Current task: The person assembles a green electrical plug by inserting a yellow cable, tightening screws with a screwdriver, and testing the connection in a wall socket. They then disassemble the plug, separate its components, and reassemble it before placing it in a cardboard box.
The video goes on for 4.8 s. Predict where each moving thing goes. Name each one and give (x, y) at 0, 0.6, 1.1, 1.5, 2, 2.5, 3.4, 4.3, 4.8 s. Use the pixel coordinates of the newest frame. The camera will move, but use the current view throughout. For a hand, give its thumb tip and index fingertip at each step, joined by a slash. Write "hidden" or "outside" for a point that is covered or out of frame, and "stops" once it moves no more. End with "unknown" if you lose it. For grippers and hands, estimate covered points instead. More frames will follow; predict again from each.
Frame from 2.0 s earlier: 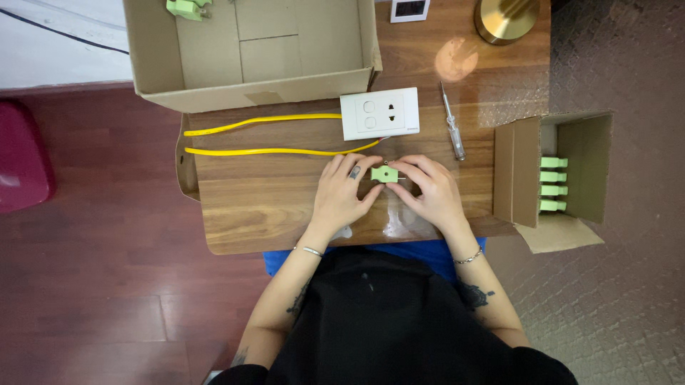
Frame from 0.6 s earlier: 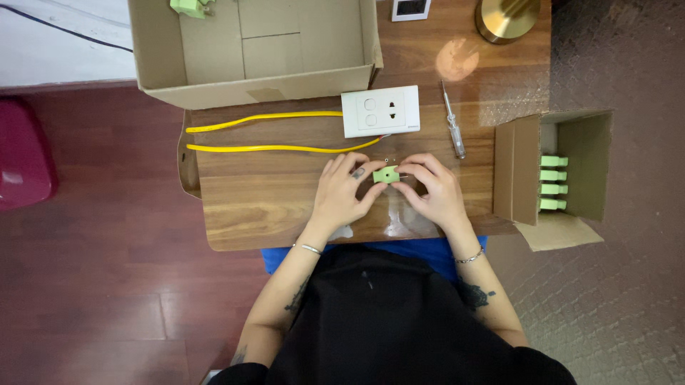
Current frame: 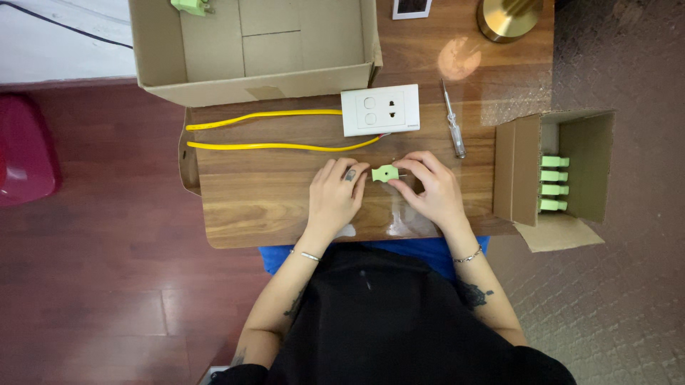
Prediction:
green electrical plug: (385, 173) (386, 172) (389, 171) (390, 171) (389, 172) (388, 174) (377, 154) stops
left hand: (363, 175)/(367, 166) (365, 168)/(365, 167) (383, 177)/(385, 174) (385, 180)/(384, 174) (383, 183)/(385, 172) (373, 182)/(384, 175) (377, 164)/(373, 154) stops
right hand: (392, 179)/(394, 166) (392, 178)/(394, 165) (394, 178)/(395, 165) (395, 179)/(395, 165) (393, 179)/(395, 165) (395, 184)/(397, 164) (393, 158)/(393, 154) (380, 161)/(390, 159) (448, 141)/(464, 135)

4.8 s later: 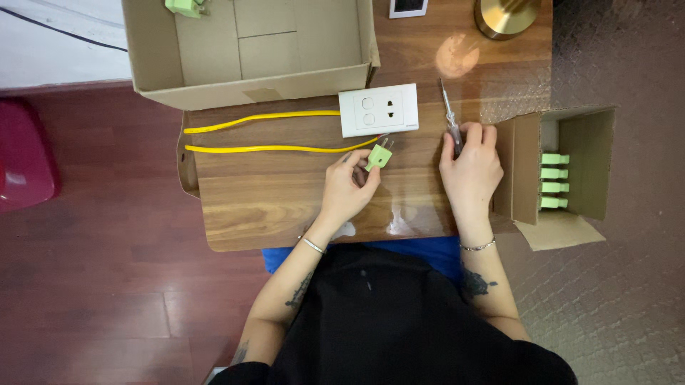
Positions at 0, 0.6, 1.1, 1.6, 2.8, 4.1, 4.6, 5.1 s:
clear-handled screwdriver: (452, 121) (437, 179) (415, 186) (412, 184) (413, 177) (417, 169) (417, 168) (421, 165)
right hand: (447, 140)/(462, 134) (440, 189)/(445, 185) (418, 197)/(421, 191) (419, 194)/(419, 188) (416, 185)/(420, 172) (419, 179)/(422, 168) (417, 172)/(423, 166) (425, 173)/(428, 170)

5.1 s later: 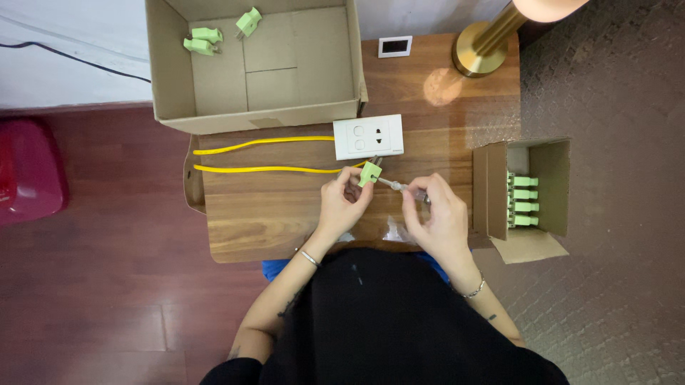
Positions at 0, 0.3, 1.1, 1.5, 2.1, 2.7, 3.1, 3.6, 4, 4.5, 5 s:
clear-handled screwdriver: (402, 188) (401, 189) (401, 190) (398, 194) (393, 198) (393, 198) (394, 197) (390, 196) (407, 191) (421, 152) (414, 156)
right hand: (407, 194)/(409, 192) (404, 190)/(414, 192) (406, 199)/(409, 187) (403, 200)/(408, 198) (396, 208)/(400, 204) (395, 205)/(406, 206) (397, 207)/(400, 202) (392, 202)/(399, 201) (412, 196)/(416, 192) (421, 162)/(432, 164) (412, 165)/(421, 161)

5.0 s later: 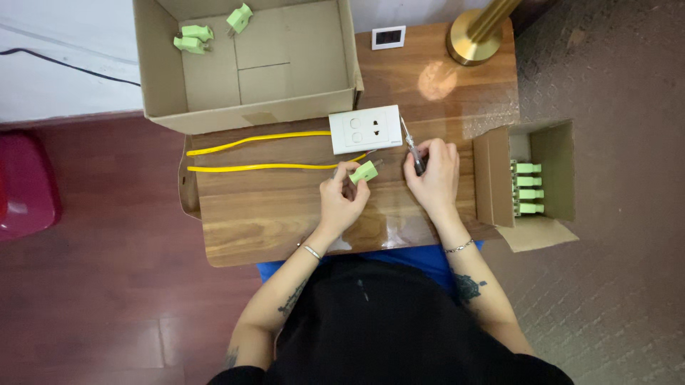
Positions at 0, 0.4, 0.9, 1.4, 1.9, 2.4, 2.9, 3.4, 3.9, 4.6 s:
green electrical plug: (364, 172) (420, 173) hidden hidden hidden (526, 157) stops
green electrical plug: (239, 18) (239, 18) (239, 18) (239, 18) (239, 18) (241, 18) (243, 18) (289, 38) (355, 174) (372, 182)
left hand: (362, 183)/(362, 172) (424, 181)/(420, 172) (548, 149)/(548, 146) (541, 167)/(538, 166) (529, 160)/(536, 160) (248, 30)/(260, 36) (229, 26)/(232, 21) (285, 49)/(287, 35) (359, 185)/(359, 164) (377, 192)/(363, 179)
right hand: (411, 158)/(420, 153) (407, 167)/(416, 146) (403, 158)/(414, 140) stops

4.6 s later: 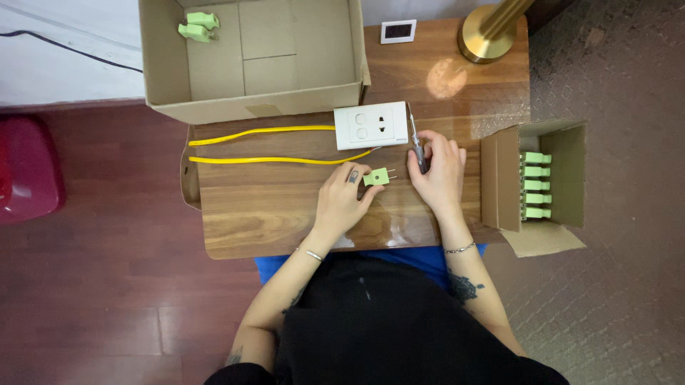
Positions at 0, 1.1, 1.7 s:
clear-handled screwdriver: (417, 144) (419, 145) (434, 153)
right hand: (410, 156)/(418, 136) (417, 155)/(430, 157) (424, 152)/(435, 150)

